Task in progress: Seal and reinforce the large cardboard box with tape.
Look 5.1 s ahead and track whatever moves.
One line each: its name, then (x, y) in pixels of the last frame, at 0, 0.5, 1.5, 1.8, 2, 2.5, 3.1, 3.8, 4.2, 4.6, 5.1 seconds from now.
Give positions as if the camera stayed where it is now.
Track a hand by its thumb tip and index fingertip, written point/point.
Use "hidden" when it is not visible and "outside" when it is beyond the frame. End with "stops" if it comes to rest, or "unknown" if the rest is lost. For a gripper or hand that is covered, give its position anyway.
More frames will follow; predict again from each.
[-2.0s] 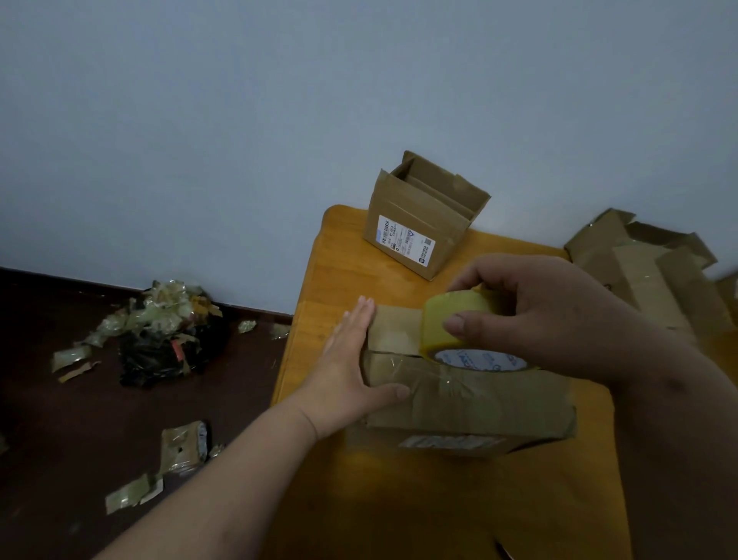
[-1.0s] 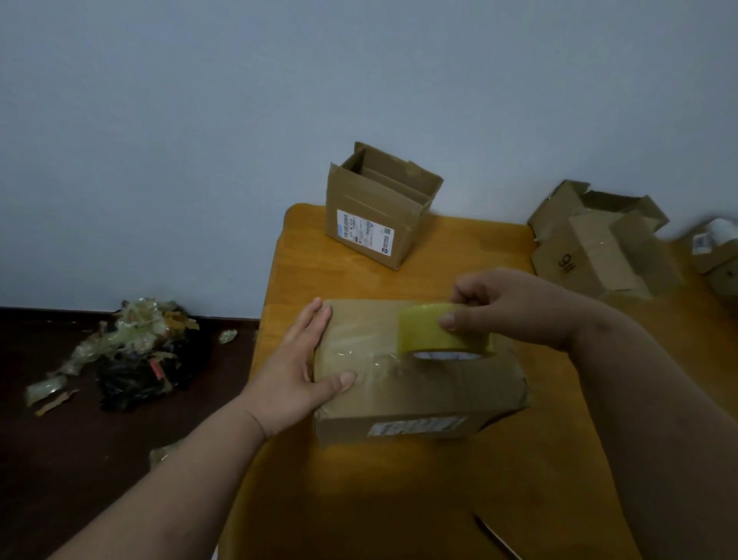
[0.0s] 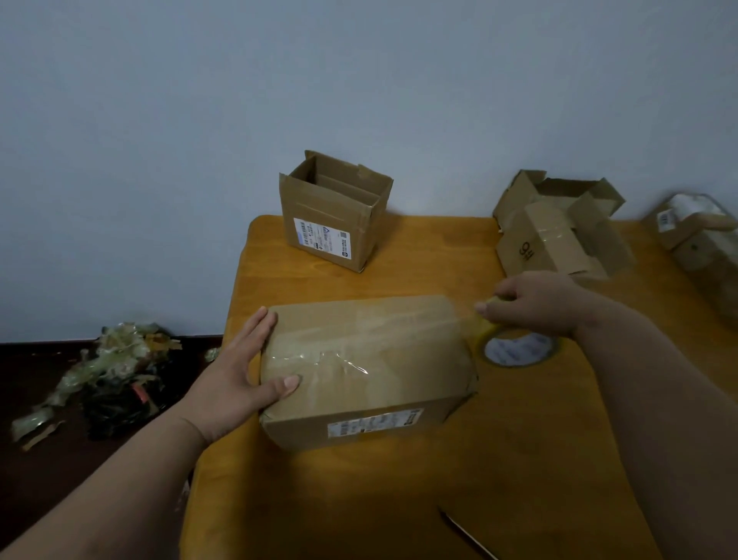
large closed cardboard box: (367, 369) (367, 369) (367, 369) (367, 369) (367, 369) (367, 369) (367, 369) (367, 369) (367, 369) (356, 360) (349, 359)
yellowish packing tape roll: (517, 335) (507, 337) (501, 345) (502, 345) (503, 345) (494, 351) (499, 346) (484, 364) (484, 358) (478, 366) (476, 373)
left hand: (301, 380)/(275, 305) (307, 380)/(276, 306) (311, 374)/(311, 311) (384, 394)/(351, 317) (420, 404)/(387, 318) (476, 402)/(455, 314) (474, 403)/(466, 324) (472, 403)/(465, 323) (469, 403)/(465, 324) (467, 405)/(471, 319) (457, 408)/(470, 340)
right hand: (469, 306)/(492, 316) (459, 311)/(482, 297) (457, 321)/(473, 309) (455, 322)/(469, 315) (457, 323)/(469, 316) (454, 328)/(462, 317) (527, 322)/(475, 329) (450, 350)/(471, 347) (460, 347)/(474, 330) (459, 353)/(467, 331) (494, 363)/(472, 364)

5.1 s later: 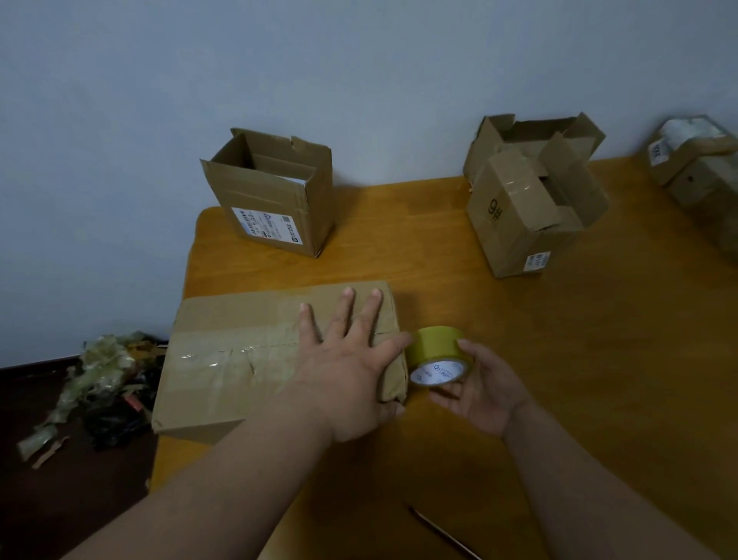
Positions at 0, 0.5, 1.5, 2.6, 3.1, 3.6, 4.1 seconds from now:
large closed cardboard box: (281, 363) (292, 343) (187, 390) (195, 393) (177, 392) (191, 387) (228, 376)
yellowish packing tape roll: (437, 356) (408, 241) (317, 287) (370, 333) (351, 310) (143, 314) (125, 389)
left hand: (404, 403)/(415, 324) (337, 331)/(322, 246) (156, 390)/(132, 269) (251, 453)/(220, 284) (232, 422)/(193, 281) (151, 462)/(59, 342) (178, 438)/(139, 360)
right hand: (451, 344)/(436, 344) (421, 248)/(422, 221) (308, 293)/(305, 237) (378, 374)/(380, 320) (341, 327)/(326, 320) (157, 341)/(183, 290) (153, 402)/(159, 364)

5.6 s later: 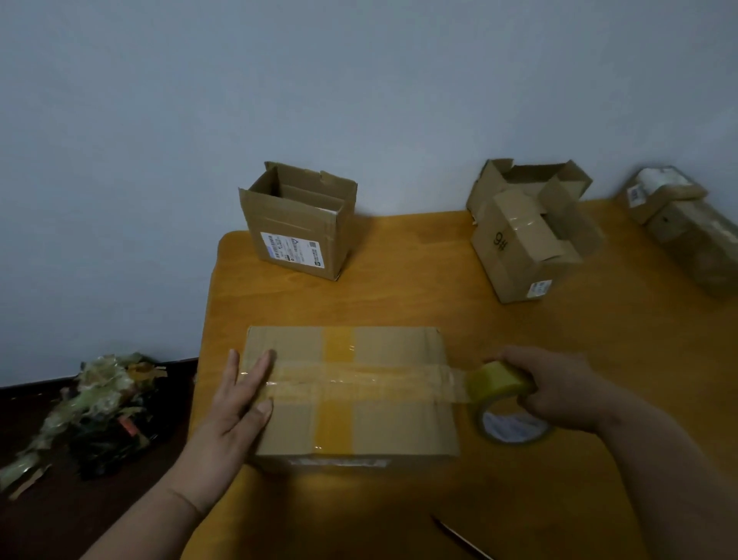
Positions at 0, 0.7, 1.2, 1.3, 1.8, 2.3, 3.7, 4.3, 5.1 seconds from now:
large closed cardboard box: (348, 395) (348, 395) (348, 395) (334, 390) (340, 380) (280, 428) (326, 390) (325, 383) (336, 404)
yellowish packing tape roll: (507, 403) (483, 408) (472, 402) (470, 403) (389, 290) (273, 357) (417, 271) (411, 288) (250, 392)
left hand: (277, 397)/(273, 346) (369, 469)/(365, 340) (334, 379)/(292, 298) (287, 345)/(247, 326) (257, 411)/(230, 386) (191, 365)/(229, 341) (223, 363)/(246, 338) (218, 358)/(242, 334) unknown
right hand: (519, 393)/(479, 352) (473, 423)/(481, 368) (449, 408)/(449, 403) (451, 410)/(452, 414) (402, 290)/(414, 278) (291, 336)/(299, 315) (443, 246)/(422, 211) (397, 280)/(405, 258) (253, 378)/(290, 360)

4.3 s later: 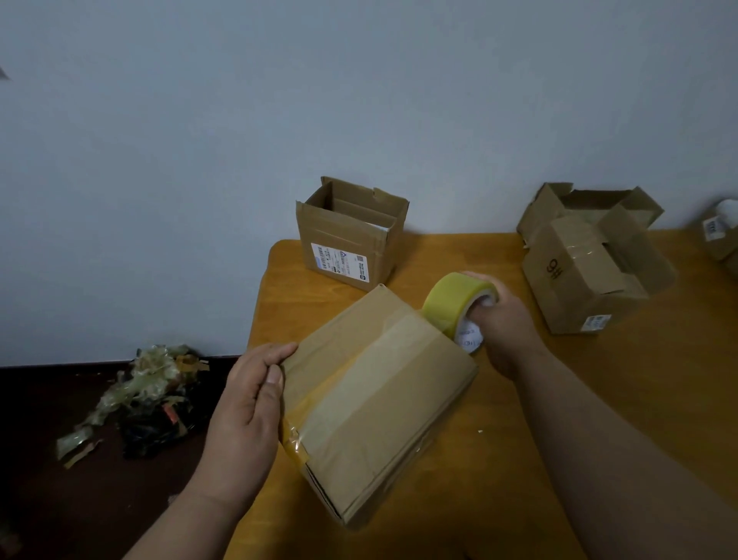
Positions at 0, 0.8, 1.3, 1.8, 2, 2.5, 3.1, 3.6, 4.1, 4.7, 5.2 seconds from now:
large closed cardboard box: (371, 402) (373, 428) (374, 442) (386, 448) stops
yellowish packing tape roll: (460, 312) (303, 404) (292, 437) (416, 381) (421, 382) (425, 385) (414, 385) (423, 380) (388, 368) (384, 371) (378, 366)
slim metal utility knife: outside outside outside outside outside outside outside outside outside outside (416, 513)
right hand: (447, 303)/(456, 281) (306, 391)/(342, 377) (320, 424)/(324, 411) (429, 358)/(426, 343) (440, 363)/(427, 345) (443, 352)/(432, 347) (438, 373)/(413, 336) (456, 367)/(459, 307) outside/(521, 558) (475, 541)/(480, 558) (420, 491)/(412, 492)

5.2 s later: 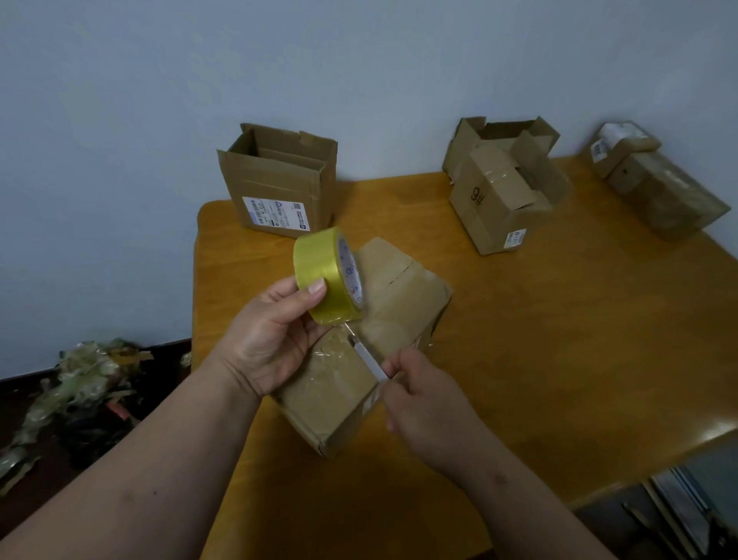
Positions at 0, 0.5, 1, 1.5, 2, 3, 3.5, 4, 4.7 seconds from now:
yellowish packing tape roll: (329, 276) (325, 276) (324, 278) (315, 274) (276, 259) (269, 272) (281, 271) (292, 268) (307, 274)
slim metal utility knife: (378, 373) (387, 368) (372, 372) (457, 383) hidden hidden hidden (440, 423) (440, 423)
left hand: (332, 288)/(348, 276) (327, 287)/(345, 274) (321, 288)/(340, 276) (304, 275)/(325, 261) (258, 261)/(289, 242) (247, 272)/(283, 252) (259, 267)/(300, 252) (265, 262)/(306, 252) (262, 251)/(304, 252)
right hand: (382, 378)/(376, 380) (392, 360)/(383, 377) (377, 370)/(366, 362) (463, 388)/(458, 385) (411, 346)/(427, 320) (363, 319)/(378, 289) (321, 309)/(331, 295) (321, 290)/(343, 278) (344, 288)/(356, 272)

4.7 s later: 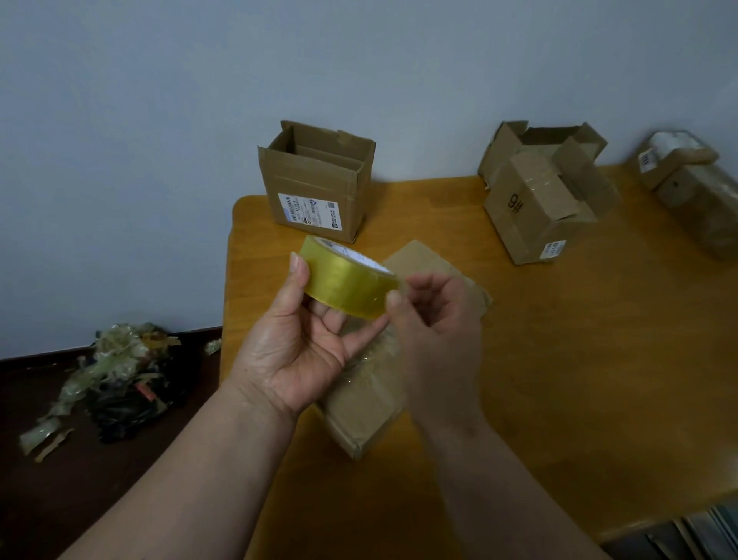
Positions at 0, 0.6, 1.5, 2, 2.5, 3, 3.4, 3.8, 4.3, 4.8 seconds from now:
yellowish packing tape roll: (349, 278) (394, 300) (407, 307) (417, 309) (420, 315) (422, 312) (430, 312) (447, 303) (472, 309) (500, 290)
left hand: (308, 253)/(346, 255) (345, 252)/(377, 295) (422, 337)/(401, 266) (430, 307)/(406, 275) (411, 294)/(403, 298) (420, 295)/(399, 285) (422, 287)/(410, 306) (447, 283)/(430, 293) (441, 281)/(443, 303) (467, 275)/(462, 284)
right hand: (386, 295)/(400, 279) (412, 298)/(399, 290) (427, 283)/(418, 307) (422, 310)/(415, 289) (426, 316)/(408, 291) (428, 310)/(415, 296) (439, 309)/(421, 300) (446, 305)/(435, 278) (476, 309)/(452, 286) (486, 303)/(467, 275)

